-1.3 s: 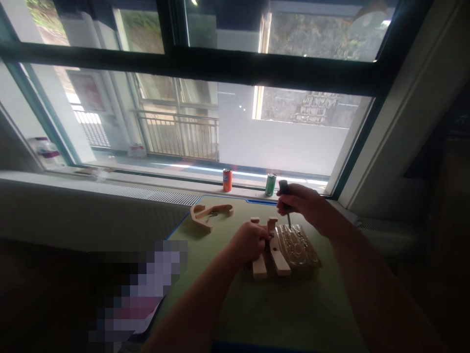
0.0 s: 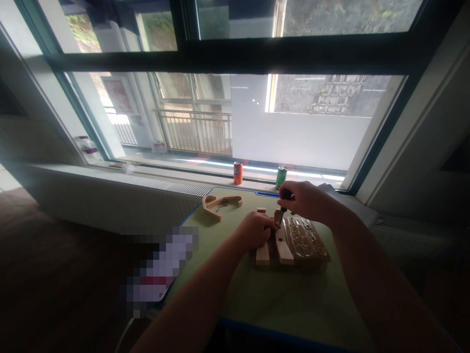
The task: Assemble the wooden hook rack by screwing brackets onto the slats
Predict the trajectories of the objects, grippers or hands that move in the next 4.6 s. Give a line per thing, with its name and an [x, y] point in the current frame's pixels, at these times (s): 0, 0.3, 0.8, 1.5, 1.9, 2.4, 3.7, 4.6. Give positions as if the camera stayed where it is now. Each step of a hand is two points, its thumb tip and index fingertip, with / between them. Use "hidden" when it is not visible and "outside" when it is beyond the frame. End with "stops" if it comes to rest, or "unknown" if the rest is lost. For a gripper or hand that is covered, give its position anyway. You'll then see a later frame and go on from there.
left hand: [267, 229]/[280, 230] [267, 229]/[280, 231] [267, 229]/[280, 231] [268, 229]/[281, 230] [268, 229]/[280, 231] [268, 230]/[280, 231] [268, 230]/[280, 230] [276, 234]/[280, 233]
right hand: [281, 203]/[283, 201] [280, 203]/[282, 201] [281, 201]/[283, 199] [281, 202]/[283, 199] [280, 203]/[282, 200] [287, 199]/[281, 190] [279, 197]/[288, 199] [281, 194]/[284, 194]

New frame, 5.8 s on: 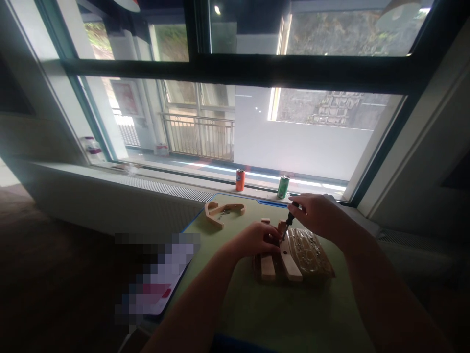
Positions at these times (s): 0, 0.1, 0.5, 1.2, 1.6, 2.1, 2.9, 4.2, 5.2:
left hand: [281, 253]/[283, 241] [281, 253]/[283, 240] [282, 253]/[283, 241] [279, 234]/[281, 233] [291, 232]/[282, 222] [290, 229]/[288, 220] [288, 228]/[288, 221] [286, 228]/[290, 225] [289, 233]/[289, 227]
right hand: [291, 205]/[289, 206] [294, 206]/[287, 200] [289, 212]/[281, 205] [283, 213]/[287, 212] [286, 213]/[299, 219] [286, 210]/[292, 212] [287, 211]/[288, 212] [287, 213]/[291, 211] [286, 213]/[296, 219]

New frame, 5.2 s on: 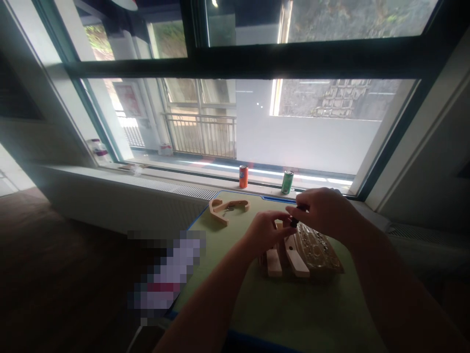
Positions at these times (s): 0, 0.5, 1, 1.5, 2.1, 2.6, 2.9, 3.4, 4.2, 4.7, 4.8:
right hand: [291, 207]/[302, 213] [295, 210]/[291, 209] [294, 213]/[292, 214] [292, 215]/[291, 216] [293, 214]/[293, 217] [295, 214]/[294, 218] [296, 214]/[297, 219] [291, 210]/[300, 214] [287, 211]/[292, 211] [286, 206]/[296, 211] [285, 203]/[301, 211]

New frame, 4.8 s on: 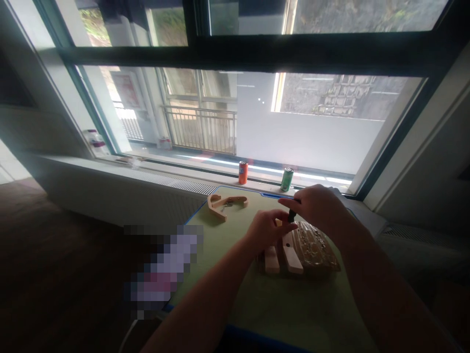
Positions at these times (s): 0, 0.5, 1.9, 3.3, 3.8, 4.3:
black-handled screwdriver: [292, 214] [307, 198] [331, 242] [324, 233] stops
left hand: [295, 225]/[291, 219] [284, 231]/[285, 226] [278, 226]/[278, 230] [245, 216]/[249, 207] [251, 214]/[241, 202] [254, 215]/[238, 204]
right hand: [284, 201]/[301, 209] [317, 194]/[317, 196] [339, 227]/[332, 232] [324, 214]/[322, 211] [320, 217]/[316, 216] [321, 223]/[317, 223]

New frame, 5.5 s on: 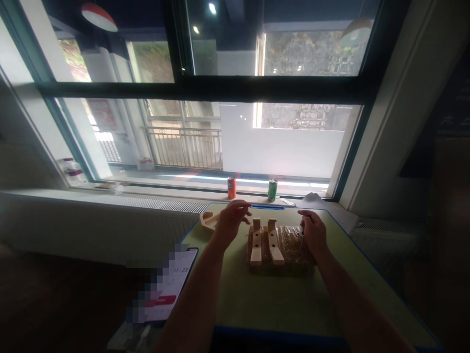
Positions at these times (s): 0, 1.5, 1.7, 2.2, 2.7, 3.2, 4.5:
black-handled screwdriver: [303, 227] [306, 228] [302, 228] [299, 227] [287, 223] [280, 219] [273, 221]
left hand: [246, 210]/[250, 206] [275, 247]/[278, 240] [275, 247]/[279, 241] stops
right hand: [306, 218]/[302, 213] [306, 214]/[303, 208] [300, 217]/[302, 203] [293, 221]/[293, 209] [286, 217]/[288, 206] [277, 215]/[278, 206] [275, 212]/[269, 201]

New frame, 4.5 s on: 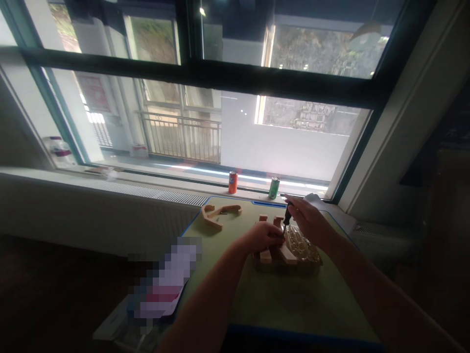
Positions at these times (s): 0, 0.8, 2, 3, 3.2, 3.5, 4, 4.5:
black-handled screwdriver: [287, 217] [287, 215] [288, 213] [268, 249] [267, 247] [267, 247] [278, 223] [285, 213]
right hand: [290, 207]/[283, 196] [284, 219]/[285, 212] [290, 219]/[286, 212] [279, 227]/[271, 221] [277, 239]/[272, 233] [267, 254]/[263, 245] [279, 228]/[274, 218] [282, 205]/[278, 202]

